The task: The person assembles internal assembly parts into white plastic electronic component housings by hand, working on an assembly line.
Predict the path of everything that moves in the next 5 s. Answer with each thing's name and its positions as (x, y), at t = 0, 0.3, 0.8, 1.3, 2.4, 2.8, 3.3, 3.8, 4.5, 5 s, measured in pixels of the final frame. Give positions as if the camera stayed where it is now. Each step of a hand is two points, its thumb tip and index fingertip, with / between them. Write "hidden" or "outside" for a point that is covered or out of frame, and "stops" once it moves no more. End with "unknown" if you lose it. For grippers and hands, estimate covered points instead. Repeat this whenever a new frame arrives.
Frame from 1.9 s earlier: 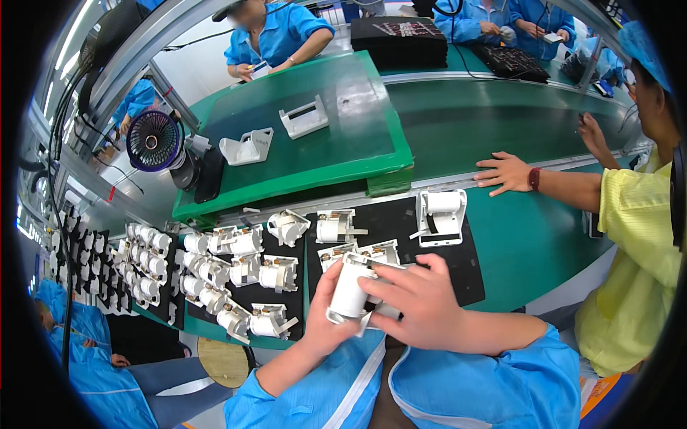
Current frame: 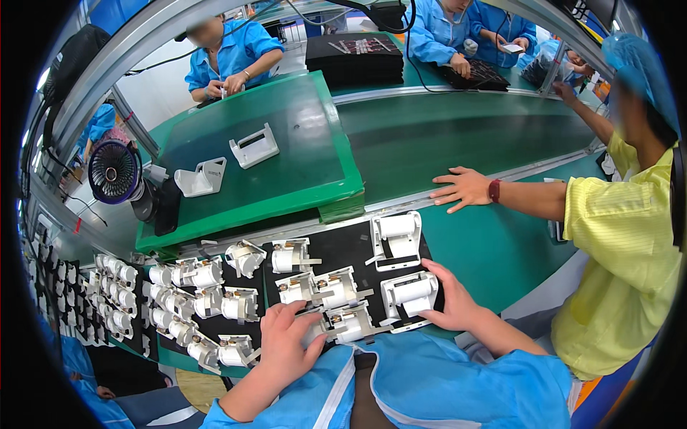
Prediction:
white plastic housing: (253, 146) (253, 146) (253, 146) (264, 135) (316, 276) (311, 320) (322, 335) (332, 323) (335, 339) (342, 335)
white internal roller assembly: (337, 287) (337, 287) (337, 283) (331, 288) (422, 282) (383, 339) (405, 358) (415, 289) (355, 346) (349, 359)
left hand: (321, 339)/(317, 318) (326, 341)/(320, 320) (255, 191)/(234, 161) (257, 147)/(217, 141) (280, 262)/(285, 241) (278, 373)/(258, 272) (320, 378)/(286, 292) (324, 369)/(295, 286) (353, 375)/(324, 302) (349, 381)/(328, 321)
right hand: (422, 309)/(429, 267) (364, 291)/(346, 288) (351, 294)/(331, 297) (353, 295)/(313, 269) (458, 275)/(383, 249) (409, 340)/(358, 307) (439, 359)/(372, 330) (432, 331)/(421, 252) (378, 363)/(358, 314) (377, 370)/(355, 338)

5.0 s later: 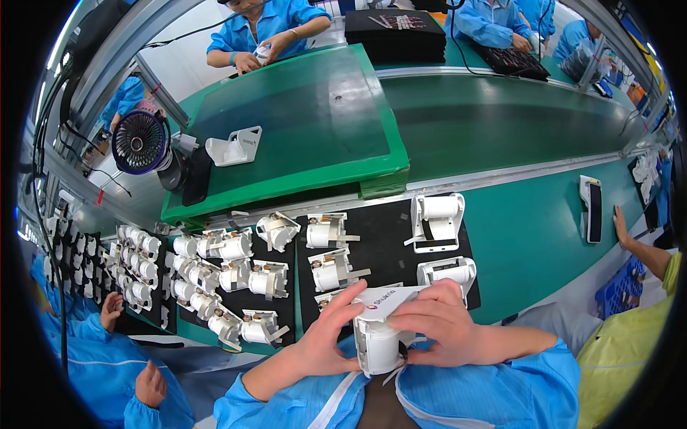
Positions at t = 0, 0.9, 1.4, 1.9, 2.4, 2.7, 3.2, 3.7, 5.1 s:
white plastic housing: (378, 320) (373, 318) (373, 313) (374, 323) (373, 314) (380, 320) (365, 297) (387, 334) (412, 225)
white internal roller assembly: (381, 344) (371, 344) (378, 332) (386, 331) (371, 330) (374, 324) (352, 307) (365, 328) (409, 207)
left hand: (375, 366)/(364, 303) (377, 363)/(353, 301) (374, 361)/(356, 295) (379, 365)/(367, 289) (375, 360)/(361, 284) (374, 364)/(361, 278) (357, 324)/(340, 261) (363, 355)/(355, 279) (190, 182)/(168, 159)
right hand: (406, 357)/(392, 323) (391, 362)/(375, 332) (402, 347)/(389, 313) (407, 348)/(396, 306) (394, 350)/(381, 315) (396, 344)/(386, 304) (383, 345)/(372, 314) (382, 341)/(370, 294) (406, 232)/(392, 194)

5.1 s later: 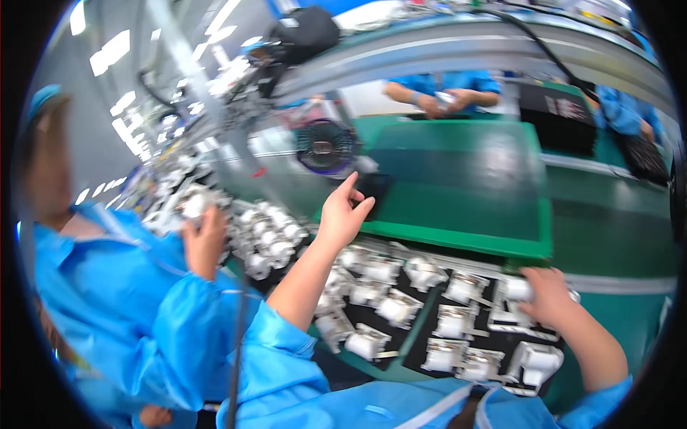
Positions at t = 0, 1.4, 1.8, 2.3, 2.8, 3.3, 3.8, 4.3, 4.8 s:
white plastic housing: hidden hidden hidden (479, 156) (479, 156) (479, 156) (479, 156) (479, 208) (438, 375)
black foam mat: (485, 330) (485, 330) (485, 330) (485, 330) (485, 330) (518, 337) (520, 344) stops
left hand: (370, 203)/(353, 175) (415, 219)/(416, 181) (402, 239)/(390, 200) (423, 327)/(427, 283) (426, 362)/(415, 324) (455, 365)/(447, 332) (438, 222)/(427, 191) (447, 190)/(449, 184) (391, 364)/(433, 299)
right hand: (521, 310)/(524, 275) (559, 315)/(570, 282) (578, 324)/(589, 298) (599, 330)/(612, 302) (582, 365)/(583, 351) (580, 358)/(582, 345) (582, 360)/(587, 349) (607, 355)/(612, 347) (477, 351)/(467, 333)

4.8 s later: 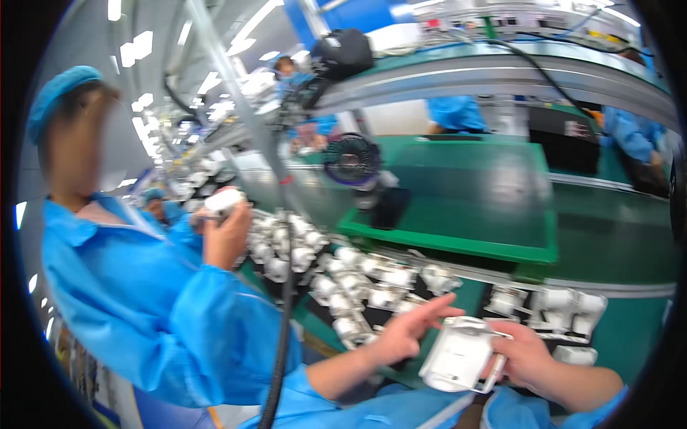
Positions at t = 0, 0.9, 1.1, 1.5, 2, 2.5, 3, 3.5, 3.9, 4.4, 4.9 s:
white plastic housing: (462, 355) (413, 329) (432, 321) (443, 333) (461, 336) (475, 360) (475, 364) (479, 366) (486, 360) (486, 366) (484, 356)
white internal roller assembly: (505, 300) (505, 300) (505, 300) (504, 286) (552, 285) (504, 362) (495, 368) (484, 378) (479, 378) (483, 368) (476, 362)
left hand: (416, 350)/(449, 295) (345, 335)/(399, 308) (366, 321)/(406, 304) (390, 342)/(425, 315) (427, 363)/(438, 312) (453, 402)/(469, 331) (460, 403)/(480, 334) (458, 403)/(480, 339) (458, 406)/(478, 341) (464, 406)/(481, 333) (461, 393)/(474, 330)
right hand: (492, 343)/(480, 329) (527, 315)/(525, 290) (526, 323)/(515, 305) (505, 308)/(491, 302) (558, 303)/(543, 268) (488, 396)/(510, 345) (485, 399)/(505, 351) (479, 406)/(497, 361) (478, 400)/(491, 363) (481, 397)/(495, 360) (472, 391)/(484, 361)

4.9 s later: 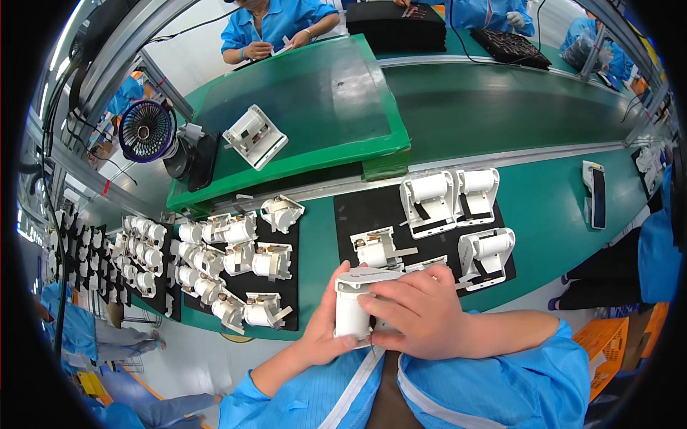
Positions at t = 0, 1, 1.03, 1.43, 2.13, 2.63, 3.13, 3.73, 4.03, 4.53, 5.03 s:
white plastic housing: (363, 297) (377, 297) (375, 276) (338, 203) (373, 199) stops
white internal roller assembly: (352, 313) (357, 288) (351, 262) (324, 184) (369, 182) stops
white plastic housing: (255, 137) (255, 137) (255, 137) (255, 137) (255, 137) (264, 135) (341, 232) (397, 305) (398, 302) (397, 304) (393, 311)
white internal roller assembly: (247, 128) (247, 128) (247, 128) (247, 128) (247, 128) (253, 125) (317, 239) (384, 312) (393, 315) (435, 300) (434, 306)
left hand: (362, 348)/(344, 261) (352, 312)/(344, 189) (347, 294)/(343, 166) (326, 199)/(326, 179) (335, 194)/(326, 182) (260, 134)/(239, 125) (339, 260)/(302, 220) (396, 353)/(376, 272) (396, 346)/(380, 269) (400, 348)/(387, 262) (400, 353)/(387, 270)
right hand: (379, 334)/(366, 303) (381, 289)/(365, 236) (376, 273)/(362, 220) (380, 219)/(378, 200) (394, 262)/(365, 253) (398, 259)/(364, 250) (357, 256)/(353, 183) (430, 319)/(398, 270) (422, 334)/(393, 282) (451, 328)/(446, 256) (454, 337)/(448, 269)

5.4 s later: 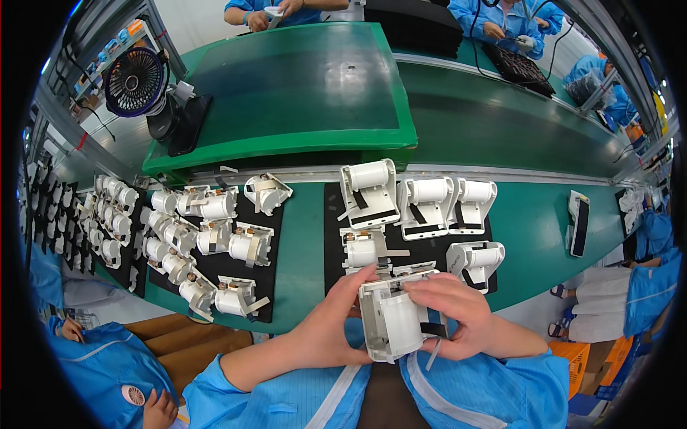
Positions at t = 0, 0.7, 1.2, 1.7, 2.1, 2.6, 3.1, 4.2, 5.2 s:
white plastic housing: (381, 314) (380, 307) (388, 301) (385, 304) (384, 310) (377, 311) (373, 310) (371, 320) (371, 322)
white internal roller assembly: (400, 323) (396, 317) (382, 316) (381, 316) (381, 318) (389, 323) (387, 319) (387, 323) (389, 326)
left hand: (380, 356)/(374, 264) (377, 345)/(374, 264) (372, 344)/(375, 265) (375, 347)/(372, 266) (375, 355)/(376, 271) (367, 342)/(368, 281) (365, 347)/(372, 281) (368, 358)/(377, 279) (368, 360)/(378, 278)
right hand: (421, 344)/(411, 294) (412, 336)/(408, 291) (400, 338)/(393, 295) (403, 340)/(391, 297) (398, 348)/(382, 303) (404, 335)/(393, 302) (400, 332)/(397, 291) (403, 341)/(399, 297) (401, 346)/(402, 295)

